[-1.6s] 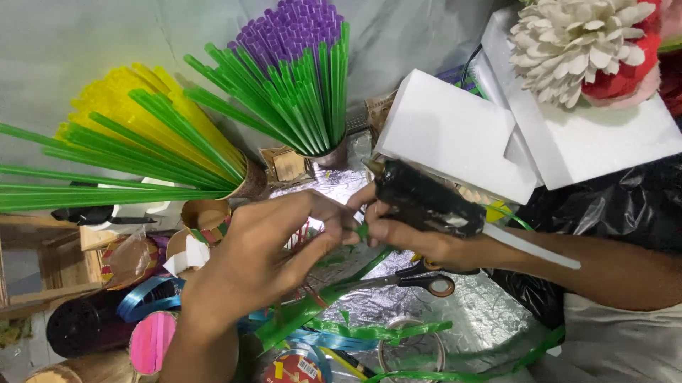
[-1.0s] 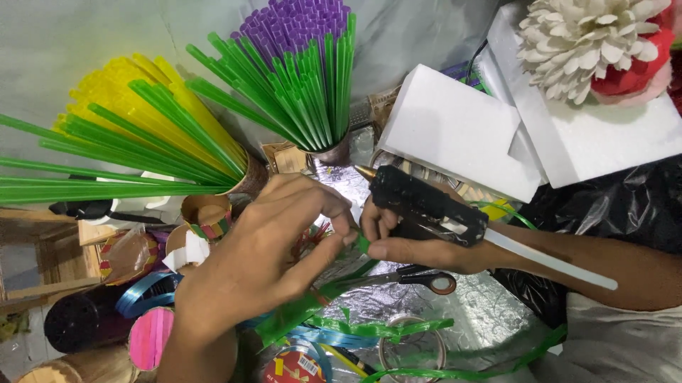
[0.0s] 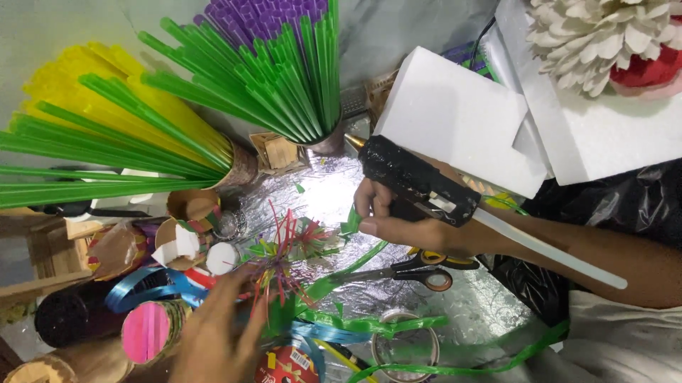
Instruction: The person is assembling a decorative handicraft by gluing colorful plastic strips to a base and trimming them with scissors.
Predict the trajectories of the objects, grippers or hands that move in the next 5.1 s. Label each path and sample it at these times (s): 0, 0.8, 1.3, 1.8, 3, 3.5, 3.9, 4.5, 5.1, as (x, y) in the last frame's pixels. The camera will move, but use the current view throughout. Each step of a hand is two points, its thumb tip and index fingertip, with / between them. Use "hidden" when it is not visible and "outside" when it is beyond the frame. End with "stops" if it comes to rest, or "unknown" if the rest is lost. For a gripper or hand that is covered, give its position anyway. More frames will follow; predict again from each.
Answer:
black hot glue gun: (416, 181) (422, 173) (429, 171) (428, 173) (423, 185) (444, 178) (384, 231) stops
plastic flower craft on white foam base: (298, 253) (294, 243) (298, 256) (312, 250) (302, 235) (300, 230) (295, 236) (309, 246) (311, 247)
green plastic leaf: (353, 220) (357, 214) (360, 209) (360, 209) (360, 219) (376, 215) hidden hidden hidden
left hand: (262, 300)/(257, 267) (298, 263)/(289, 233) (278, 258)/(311, 239) (320, 264)/(313, 242) (324, 248)/(322, 221) (315, 248)/(305, 228) (318, 249)/(287, 231) (338, 269)/(299, 223) (340, 271)/(301, 227)
right hand: (365, 224)/(380, 217) (363, 219)/(383, 219) (365, 212)/(387, 216) (367, 212)/(388, 211) (368, 223)/(387, 215) (383, 222)/(399, 213) (385, 247)/(386, 250) (375, 243)/(367, 240) (369, 250)/(391, 239)

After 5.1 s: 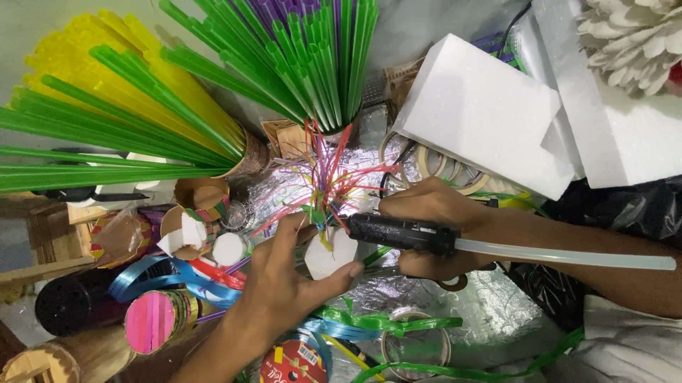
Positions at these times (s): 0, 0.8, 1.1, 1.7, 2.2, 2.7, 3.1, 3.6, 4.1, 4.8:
black hot glue gun: (405, 233) (406, 235) (407, 233) (407, 234) (410, 238) (404, 239) (410, 242) (402, 237) (411, 239) (458, 233)
plastic flower craft on white foam base: (328, 243) (329, 244) (331, 245) (325, 245) (328, 245) (327, 247) (327, 246) (329, 248) (323, 241) (300, 220)
left hand: (355, 268)/(316, 221) (356, 271)/(314, 223) (356, 274)/(313, 218) (352, 273)/(313, 220) (354, 271)/(315, 217) (353, 273)/(313, 226) (353, 269)/(315, 221) (352, 277)/(314, 215) (346, 268)/(312, 215) (324, 239)/(299, 208)
right hand: (391, 249)/(412, 238) (396, 260)/(413, 241) (391, 252)/(395, 243) (396, 259)/(416, 239) (402, 266)/(414, 242) (401, 264)/(407, 241) (410, 276)/(410, 245) (401, 264)/(409, 240) (411, 272)/(406, 243) (432, 248)/(417, 243)

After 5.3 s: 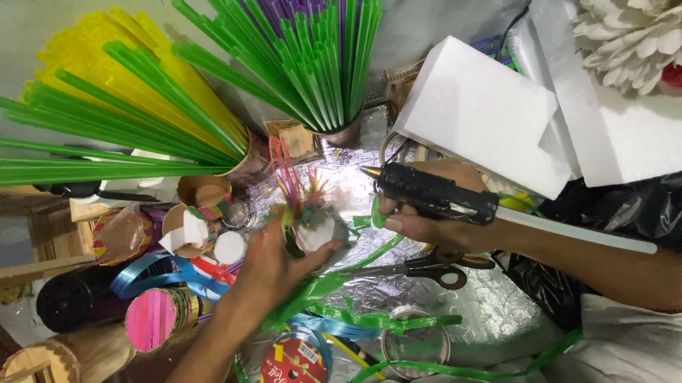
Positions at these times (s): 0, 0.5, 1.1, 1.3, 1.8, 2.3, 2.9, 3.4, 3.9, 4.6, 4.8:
black hot glue gun: (437, 194) (461, 177) (476, 221) (459, 219) (382, 179) (318, 172) (307, 177) (303, 174) (310, 179) stops
plastic flower craft on white foam base: (313, 227) (322, 247) (327, 247) stops
green plastic leaf: (377, 213) (384, 205) (392, 246) (384, 258) (256, 331) (272, 332) (280, 321) (283, 318) (306, 301) (355, 303) (366, 290)
left hand: (337, 250)/(312, 215) (333, 285)/(335, 226) (377, 280)/(388, 254) (372, 291)/(380, 268) (248, 330)/(246, 312) (255, 339)/(258, 312) (263, 308)/(265, 301) (260, 302)/(266, 299) (298, 301)/(289, 281) (348, 295)/(351, 275) (328, 294)/(306, 304)
right hand: (388, 220)/(386, 211) (394, 212)/(408, 204) (394, 269)/(411, 250) (393, 272)/(394, 246) (377, 206)/(365, 180) (353, 172)/(321, 143) (356, 169)/(341, 162) (352, 158)/(336, 153) (394, 174)/(353, 162) (376, 301)/(361, 284) (385, 290)/(380, 275)

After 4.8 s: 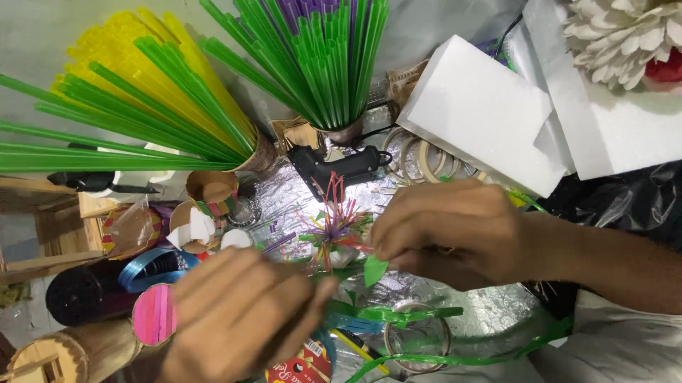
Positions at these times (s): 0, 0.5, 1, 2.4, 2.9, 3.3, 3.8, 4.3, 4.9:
plastic flower craft on white foam base: (332, 240) (332, 240) (326, 246) (374, 222) (376, 223) (378, 223) (380, 225) (381, 227) (375, 224)
green plastic leaf: (374, 270) hidden hidden (377, 192) (375, 191) (375, 191) (378, 192) (380, 190) (373, 183)
left hand: (338, 276)/(317, 286) (319, 285)/(296, 269) (339, 278)/(321, 232) (392, 270)/(352, 203) (392, 272)/(353, 200) (393, 274)/(355, 202) (392, 276)/(355, 203) (393, 278)/(358, 207) (389, 270)/(350, 207)
right hand: (392, 268)/(387, 257) (449, 271)/(422, 265) (440, 268)/(446, 280) (397, 201)/(394, 190) (395, 201)/(394, 190) (386, 198)/(398, 188) (393, 199)/(404, 193) (389, 200)/(397, 192) (407, 203)/(375, 199)

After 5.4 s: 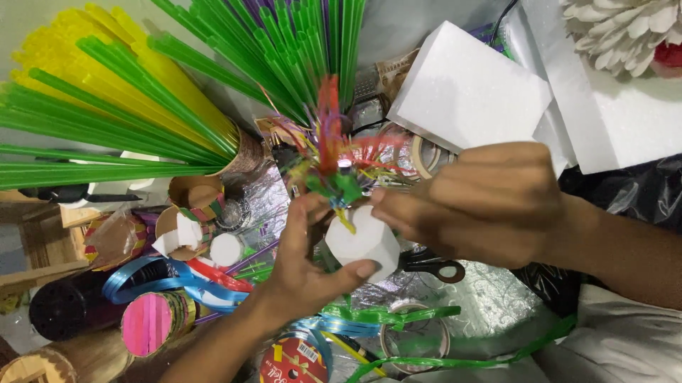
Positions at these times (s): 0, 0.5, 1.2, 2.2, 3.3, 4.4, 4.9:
plastic flower craft on white foam base: (354, 229) (328, 223) (328, 260) (328, 250) (337, 243) (339, 239) (337, 258)
left hand: (368, 268)/(336, 203) (308, 238)/(317, 179) (319, 329)/(335, 238) (305, 257)/(353, 241) (323, 255)/(344, 209) (325, 278)/(314, 195) (290, 288)/(314, 203)
right hand: (397, 219)/(376, 206) (407, 202)/(393, 185) (372, 241)/(365, 214) (352, 237)/(382, 236) (353, 231)/(353, 209) (385, 209)/(361, 227) (364, 272)/(363, 241)

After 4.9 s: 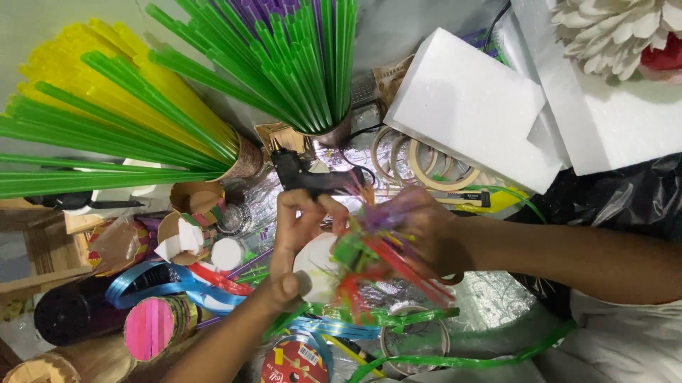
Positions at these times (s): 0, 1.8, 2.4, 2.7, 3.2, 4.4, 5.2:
plastic flower craft on white foam base: (336, 261) (245, 213) stops
crinkled green plastic strip: (389, 319) (389, 319) (389, 319) (389, 319) (389, 319) hidden (367, 177)
left hand: (289, 291)/(313, 207) outside (348, 252)/(340, 236) (353, 244)/(355, 223) (320, 260)/(341, 205) (375, 292)/(359, 251) (354, 213)/(360, 189)
right hand: (363, 275)/(362, 244) (358, 228)/(363, 220) (359, 224)/(354, 221) (365, 239)/(362, 241) (413, 244)/(392, 243) (388, 275)/(404, 287) (369, 195)/(379, 155)

